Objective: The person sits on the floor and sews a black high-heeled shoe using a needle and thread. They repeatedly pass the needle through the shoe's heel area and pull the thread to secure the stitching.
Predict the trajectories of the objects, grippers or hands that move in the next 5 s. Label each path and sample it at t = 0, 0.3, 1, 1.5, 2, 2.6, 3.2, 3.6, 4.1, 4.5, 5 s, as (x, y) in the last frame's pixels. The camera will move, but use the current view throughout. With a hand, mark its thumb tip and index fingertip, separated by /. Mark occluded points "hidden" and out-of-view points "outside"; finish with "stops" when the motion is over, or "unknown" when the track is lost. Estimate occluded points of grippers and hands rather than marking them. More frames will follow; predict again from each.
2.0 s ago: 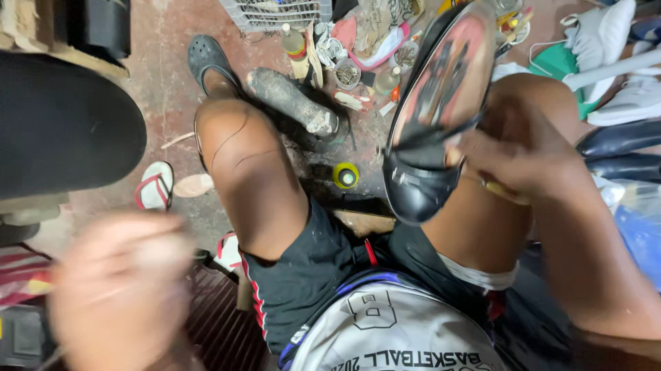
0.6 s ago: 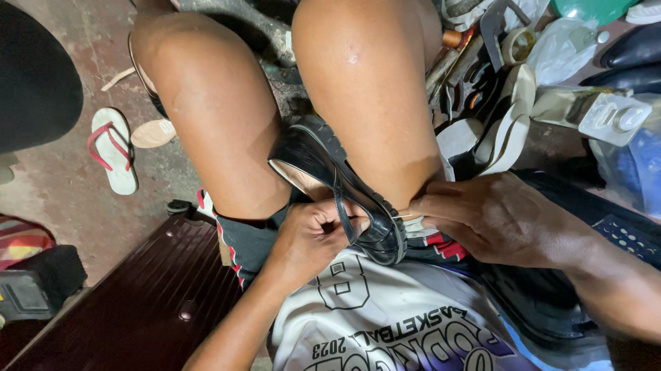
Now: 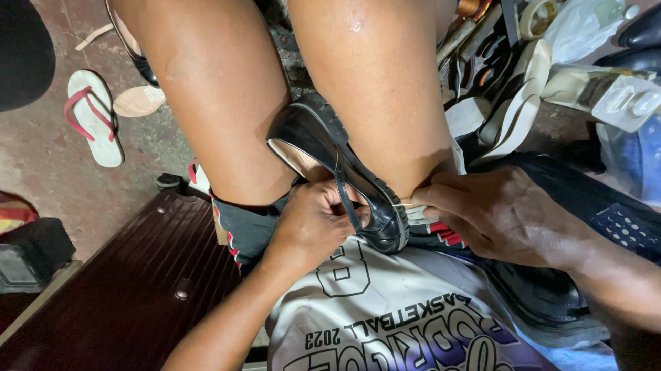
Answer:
black strapped shoe with chunky sole: (341, 173) (341, 168) (342, 163) (341, 161) (340, 159) (338, 161) (338, 160) (340, 157) (340, 157) (333, 148) (329, 140)
sewing awl needle with handle: (410, 201) (405, 197) (422, 189) (562, 98) hidden hidden hidden hidden hidden hidden hidden
black sewing thread: hidden hidden (423, 186) (475, 146) (504, 126) (502, 128) (445, 160) (429, 156) (438, 174) (441, 157) (434, 170)
left hand: (366, 214)/(363, 212) (362, 209)/(366, 204) (372, 203)/(368, 198) (373, 196)/(368, 191) (336, 204)/(337, 193) (338, 206)/(334, 197) (330, 203)/(331, 196) (251, 208)/(246, 204) (186, 197)/(162, 190) (396, 211)/(410, 181) (408, 179)/(401, 168)
right hand: (444, 217)/(423, 196) (436, 213)/(420, 187) (433, 179)/(480, 165) (579, 45)/(587, 46) (625, 20)/(618, 15) (631, 29)/(624, 24) (609, 47)/(602, 42) (563, 81)/(554, 75) (537, 132)/(519, 121) (540, 142)/(520, 128) (546, 145)/(537, 134)

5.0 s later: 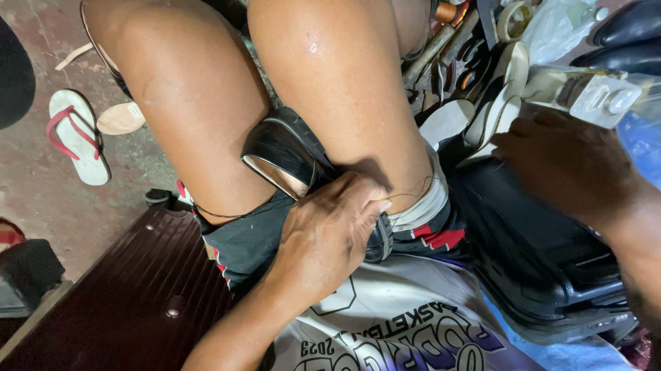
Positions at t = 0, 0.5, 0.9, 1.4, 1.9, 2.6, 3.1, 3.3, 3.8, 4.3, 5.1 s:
black strapped shoe with chunky sole: (306, 170) (303, 171) (295, 169) (294, 164) (294, 164) (293, 167) (295, 166) (295, 166) (317, 187) (323, 186) (322, 184)
sewing awl needle with handle: hidden hidden hidden hidden hidden hidden hidden hidden hidden (423, 216) (593, 107)
black sewing thread: (411, 192) (406, 184) (401, 178) (435, 173) (451, 173) (407, 209) (408, 192) (436, 189) (414, 195) (261, 231) (407, 181)
left hand: (382, 207)/(375, 197) (378, 199)/(370, 194) (371, 200)/(360, 196) (368, 203)/(362, 200) (370, 198)/(360, 196) (386, 207)/(376, 199) (332, 208)/(348, 194) (298, 199)/(299, 192) (335, 221)/(324, 212) (180, 239)/(171, 242) (293, 223)/(276, 194)
right hand: (518, 161)/(510, 150) (412, 248)/(410, 212) (431, 236)/(435, 241) (610, 127)/(619, 158) (644, 84)/(627, 92) (411, 224)/(406, 168) (565, 112)/(556, 107) (632, 58)/(617, 48) (593, 48)/(600, 23) (395, 233)/(397, 207) (617, 61)/(570, 71)

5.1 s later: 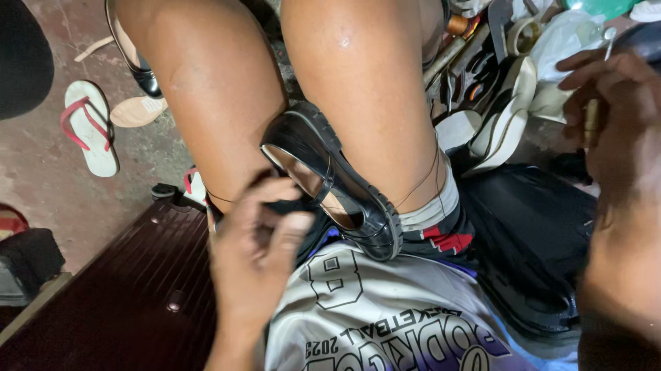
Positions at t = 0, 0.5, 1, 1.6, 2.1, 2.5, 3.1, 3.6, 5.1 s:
sewing awl needle with handle: (592, 118) (488, 163) (391, 205) (392, 204) (394, 204) (395, 204) (395, 207) (395, 209) hidden
black sewing thread: (420, 183) (420, 183) (420, 183) (420, 183) (420, 183) (420, 183) (420, 183) (420, 183) (235, 197)
left hand: (304, 216)/(288, 188) (359, 222)/(329, 236) (363, 221)/(342, 226) (358, 229)/(354, 217) (368, 226)/(346, 205) (367, 232)/(346, 208) (364, 229)/(346, 204) (300, 218)/(281, 188) (347, 226)/(351, 207)
right hand: (614, 76)/(570, 84) (441, 210)/(418, 190) (421, 229)/(391, 207) (438, 237)/(408, 200) (432, 230)/(403, 207) (434, 219)/(390, 204) (418, 222)/(389, 206) (402, 213)/(404, 205) (427, 217)/(401, 204)

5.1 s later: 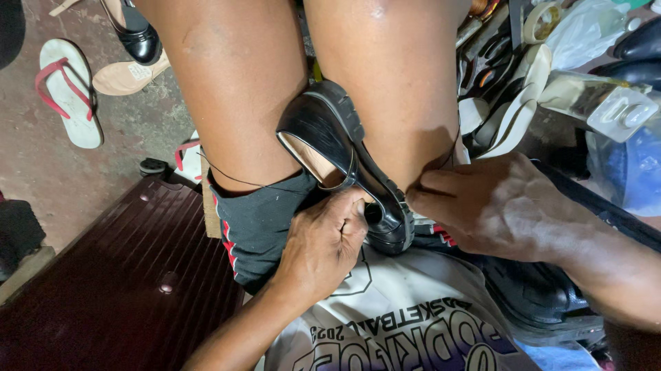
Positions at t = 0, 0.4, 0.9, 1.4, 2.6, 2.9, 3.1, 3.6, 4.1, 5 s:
black strapped shoe with chunky sole: (348, 167) (348, 166) (348, 167) (349, 164) (346, 156) (346, 155) (345, 156) (339, 159) (337, 157) (344, 166)
sewing awl needle with handle: hidden hidden (405, 204) (415, 194) (428, 215) (431, 221) (461, 223) (419, 214) (422, 214) (430, 214)
black sewing thread: (248, 182) (252, 187) (254, 185) (249, 182) (425, 208) (449, 167) (440, 167) (399, 213) (429, 136) (438, 150)
left hand: (359, 215)/(364, 196) (367, 214)/(369, 200) (371, 214)/(365, 213) (378, 205)/(376, 202) (407, 217)/(415, 196) (404, 224)/(410, 184) (394, 229)/(416, 179) (420, 253)/(422, 145) (420, 249)/(407, 138) (354, 217)/(340, 196)
right hand: (441, 209)/(417, 195) (439, 209)/(421, 200) (425, 199)/(419, 202) (429, 203)/(440, 192) (431, 248)/(456, 219) (410, 237)/(419, 181) (447, 242)/(448, 233) (411, 217)/(422, 210) (602, 83)/(604, 59) (397, 255)/(407, 188)

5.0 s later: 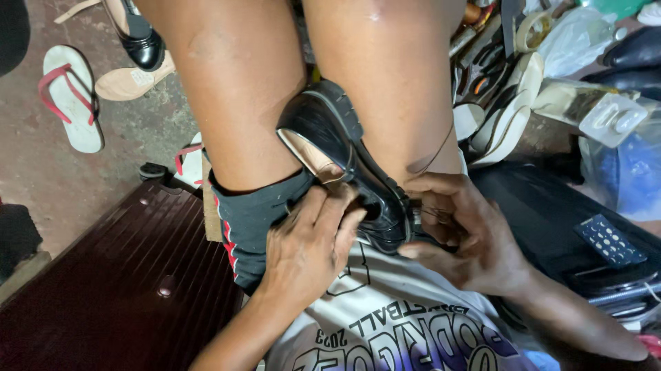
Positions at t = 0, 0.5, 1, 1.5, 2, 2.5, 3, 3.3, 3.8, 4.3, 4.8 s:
sewing awl needle with handle: (432, 211) (424, 209) (426, 209) (426, 209) (423, 206) (441, 229) (433, 207) (488, 174) (431, 162) (444, 166) (405, 190)
black sewing thread: (439, 149) (441, 148) (367, 202) (310, 211) (442, 146) (444, 154) (448, 170) (454, 124) (445, 124) (443, 129) (439, 145)
left hand: (356, 215)/(343, 194) (355, 210)/(354, 186) (342, 222)/(336, 210) (226, 231)/(218, 224) (335, 246)/(343, 220) (370, 210)/(360, 204) (353, 222)/(349, 207) (373, 213)/(359, 208) (374, 207)/(331, 220) (384, 198)/(361, 207) (375, 203)/(361, 209)
right hand: (400, 252)/(409, 186) (384, 235)/(400, 178) (384, 234)/(397, 176) (381, 234)/(393, 182) (383, 234)/(392, 177) (441, 265)/(426, 184) (431, 215)/(440, 210) (480, 178)/(474, 197) (409, 181)/(429, 198) (478, 173)/(425, 197) (444, 219)/(414, 198)

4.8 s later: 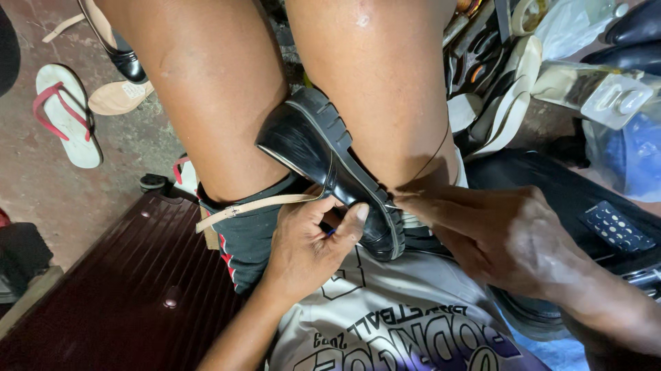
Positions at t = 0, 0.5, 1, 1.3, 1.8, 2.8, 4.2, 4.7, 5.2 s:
black sewing thread: (434, 157) (434, 157) (434, 157) (434, 157) (434, 157) (434, 157) (315, 232) (432, 146) (432, 145)
left hand: (367, 209)/(354, 215) (369, 209)/(353, 221) (371, 209)/(355, 219) (369, 207)/(347, 225) (364, 209)/(346, 225) (368, 231)/(351, 214) (316, 234)/(323, 239) (349, 214)/(351, 203) (356, 223)/(354, 223)
right hand: (440, 221)/(407, 202) (439, 228)/(399, 188) (436, 229)/(409, 188) (428, 223)/(415, 200) (441, 201)/(402, 195) (413, 212)/(387, 197) (409, 209)/(396, 197) (405, 215)/(402, 197) (413, 214)/(396, 195)

